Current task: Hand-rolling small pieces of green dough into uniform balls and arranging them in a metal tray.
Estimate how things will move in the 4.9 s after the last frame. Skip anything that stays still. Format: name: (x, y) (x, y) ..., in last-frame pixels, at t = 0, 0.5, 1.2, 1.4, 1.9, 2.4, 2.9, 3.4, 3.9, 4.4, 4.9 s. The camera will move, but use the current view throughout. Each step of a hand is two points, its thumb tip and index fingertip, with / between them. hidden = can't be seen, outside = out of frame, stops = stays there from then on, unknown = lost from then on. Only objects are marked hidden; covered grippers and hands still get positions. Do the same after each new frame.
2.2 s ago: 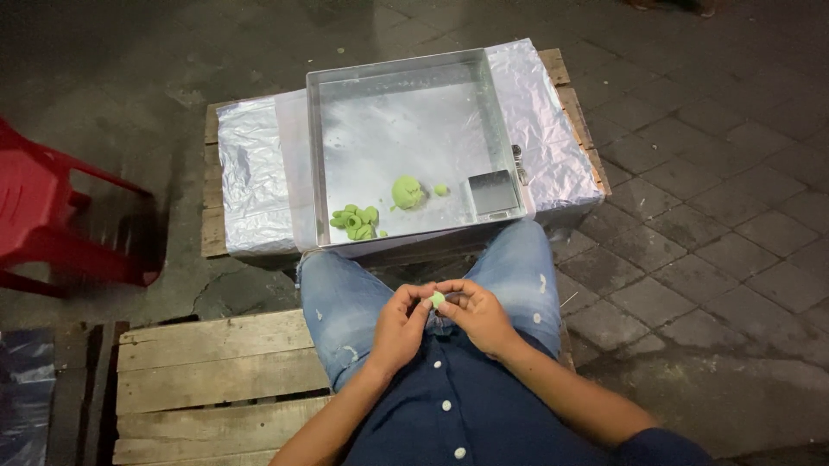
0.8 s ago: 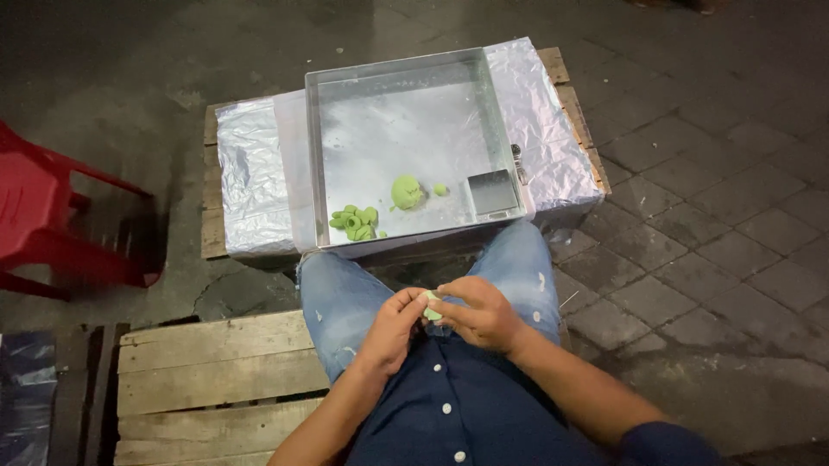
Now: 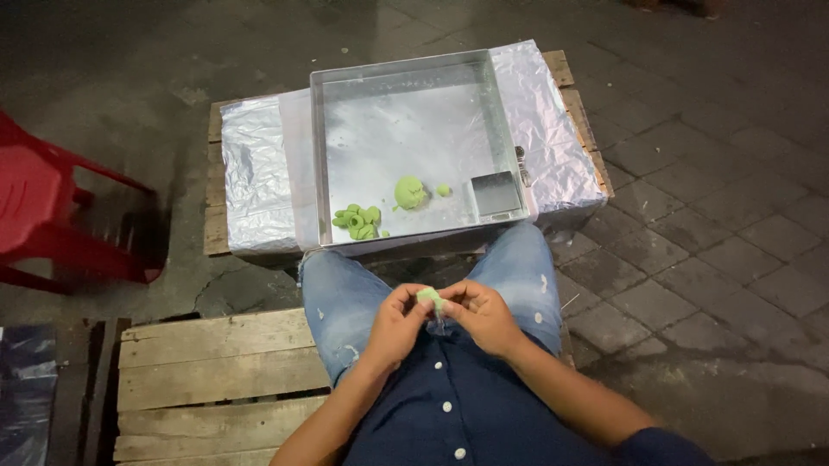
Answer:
small piece of green dough: (429, 296) (445, 306) (429, 306) (430, 305) (430, 315) (436, 304) (443, 305) (447, 297) (442, 295) (437, 304) (432, 311)
left hand: (432, 300)/(434, 292) (446, 322)/(447, 300) (429, 311)/(440, 296) (429, 311)/(439, 293) (433, 314)/(435, 304) (428, 302)/(434, 294) unknown
right hand: (437, 302)/(437, 295) (441, 309)/(444, 290) (437, 317)/(436, 311) (436, 317)/(433, 314) (434, 335)/(431, 326) (431, 306)/(436, 288) (452, 302)/(444, 296) (456, 297)/(443, 286) (449, 290)/(449, 281) (441, 309)/(446, 301) (432, 327)/(430, 298)

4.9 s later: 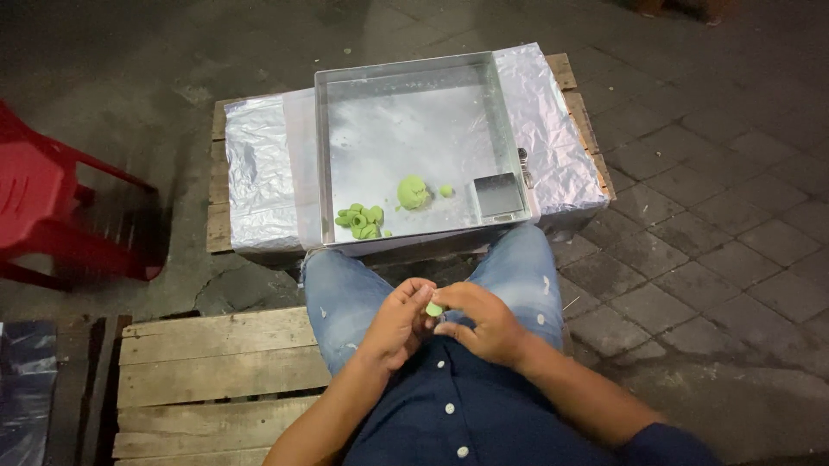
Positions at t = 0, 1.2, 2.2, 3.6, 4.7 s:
left hand: (431, 287)/(434, 287) (433, 310)/(433, 289) (455, 327)/(452, 305) (437, 300)/(440, 293) (437, 308)/(439, 306)
right hand: (433, 326)/(432, 297) (445, 321)/(434, 299) (447, 310)/(453, 296) (442, 323)/(446, 314) (437, 316)/(437, 299)

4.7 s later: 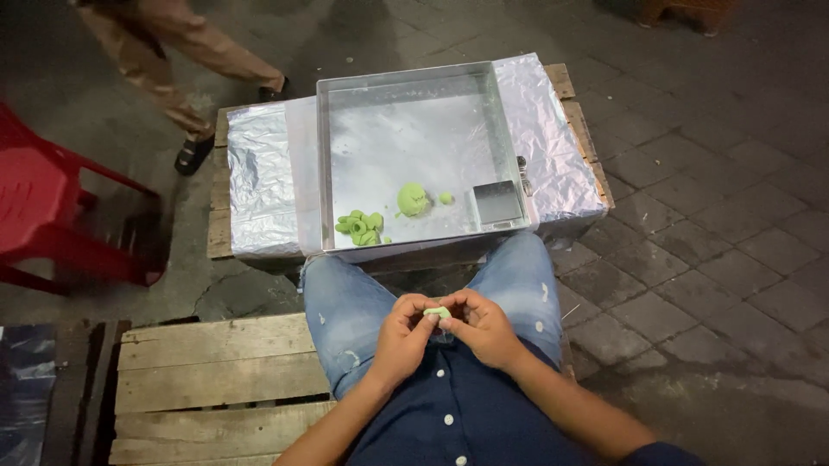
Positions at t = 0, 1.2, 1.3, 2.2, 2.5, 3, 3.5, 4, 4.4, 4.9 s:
left hand: (437, 313)/(438, 311) (435, 317)/(438, 315) (433, 314)/(440, 309) (437, 312)/(441, 306) (447, 322)/(443, 309) (438, 305)/(444, 299) (444, 313)/(447, 305) (432, 301)/(441, 293) (431, 304)/(438, 301) (436, 306)/(443, 306)
right hand: (436, 321)/(437, 304) (445, 327)/(441, 325) (444, 321)/(441, 309) (442, 326)/(442, 300) (440, 326)/(441, 298) (442, 327)/(444, 312) (452, 310)/(462, 295) (444, 308)/(443, 306) (440, 333)/(431, 322) (442, 324)/(440, 309)

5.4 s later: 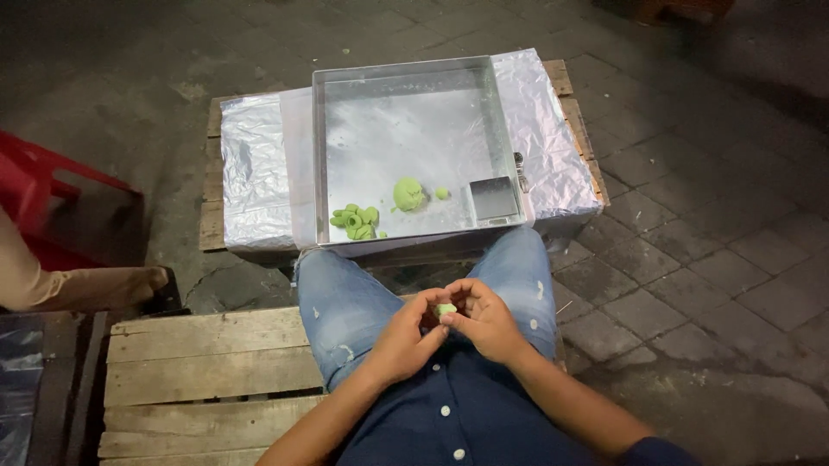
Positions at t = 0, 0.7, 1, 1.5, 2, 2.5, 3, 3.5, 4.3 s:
small piece of green dough: (446, 309) (449, 272) (450, 254) (462, 262) (472, 262) (451, 282) (459, 280) (444, 287) (452, 318)
left hand: (448, 330)/(448, 294) (455, 283)/(449, 261) (447, 252)/(441, 231) (464, 276)/(458, 246) (460, 268)/(469, 250) (446, 272)/(442, 252) (452, 272)/(454, 260) (443, 295)/(443, 276) (438, 323)/(455, 309)
right hand: (440, 316)/(446, 288) (456, 278)/(464, 249) (470, 273)/(472, 239) (465, 262)/(475, 237) (471, 271)/(484, 256) (448, 295)/(459, 260) (459, 291)/(470, 272) (454, 293)/(453, 277) (446, 327)/(448, 300)

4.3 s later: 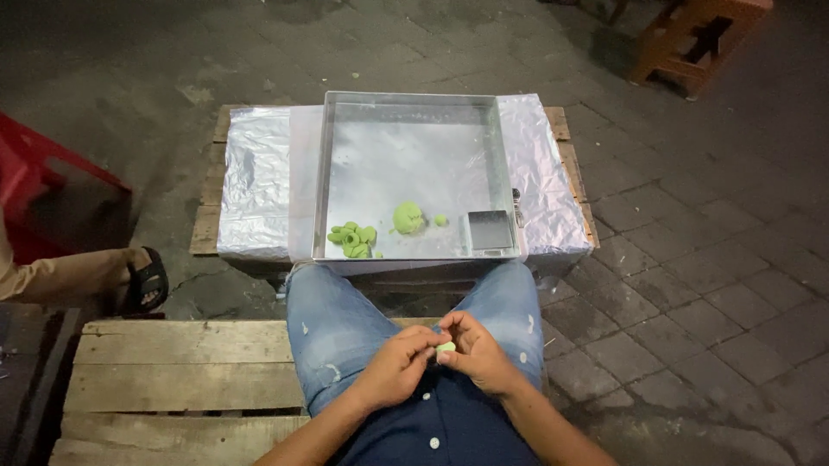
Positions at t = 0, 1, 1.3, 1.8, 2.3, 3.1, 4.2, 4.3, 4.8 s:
small piece of green dough: (446, 348) (431, 352) (440, 334) (427, 329) (428, 332) (432, 340) (436, 331) stops
left hand: (432, 352)/(449, 338) (424, 329)/(425, 317) (443, 353)/(448, 325) (421, 328)/(426, 321) (432, 339)/(430, 326) (421, 323)/(436, 329) (435, 335)/(439, 321) (434, 334)/(438, 330) (426, 327)/(428, 325)
right hand: (439, 357)/(442, 329) (430, 355)/(434, 350) (442, 339)/(452, 325) (438, 347)/(433, 328) (432, 348)/(430, 319) (436, 352)/(432, 324) (437, 342)/(439, 324) (434, 342)/(437, 333) (440, 336)/(445, 327)

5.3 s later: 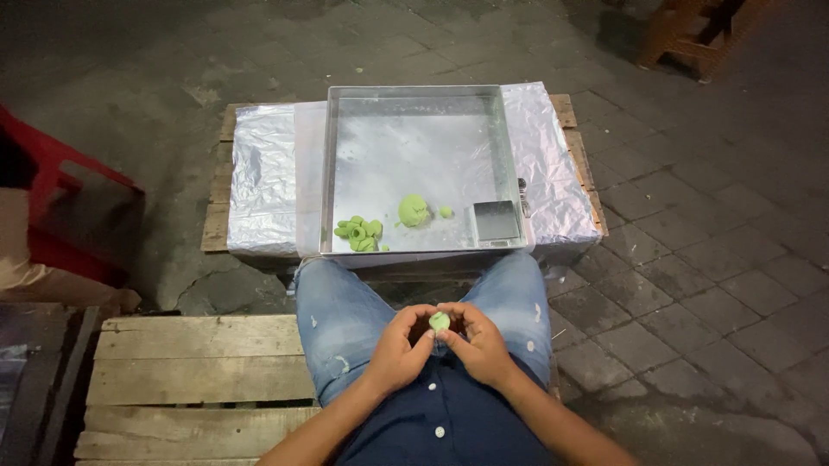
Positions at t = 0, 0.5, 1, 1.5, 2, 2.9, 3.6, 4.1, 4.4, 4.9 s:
left hand: (433, 330)/(439, 311) (438, 330)/(441, 325) (428, 325)/(436, 310) (435, 318)/(435, 316) (432, 318)/(438, 310) (430, 318)/(433, 322) (426, 313)/(431, 314) (430, 319)/(443, 313) (442, 341)/(446, 320) (433, 322)/(434, 318)
right hand: (441, 331)/(439, 308) (445, 324)/(444, 323) (435, 331)/(437, 311) (435, 330)/(436, 317) (446, 320)/(447, 313) (432, 341)/(431, 321) (438, 336)/(434, 318) (440, 336)/(441, 331) (442, 329)/(455, 316) (435, 339)/(429, 317)

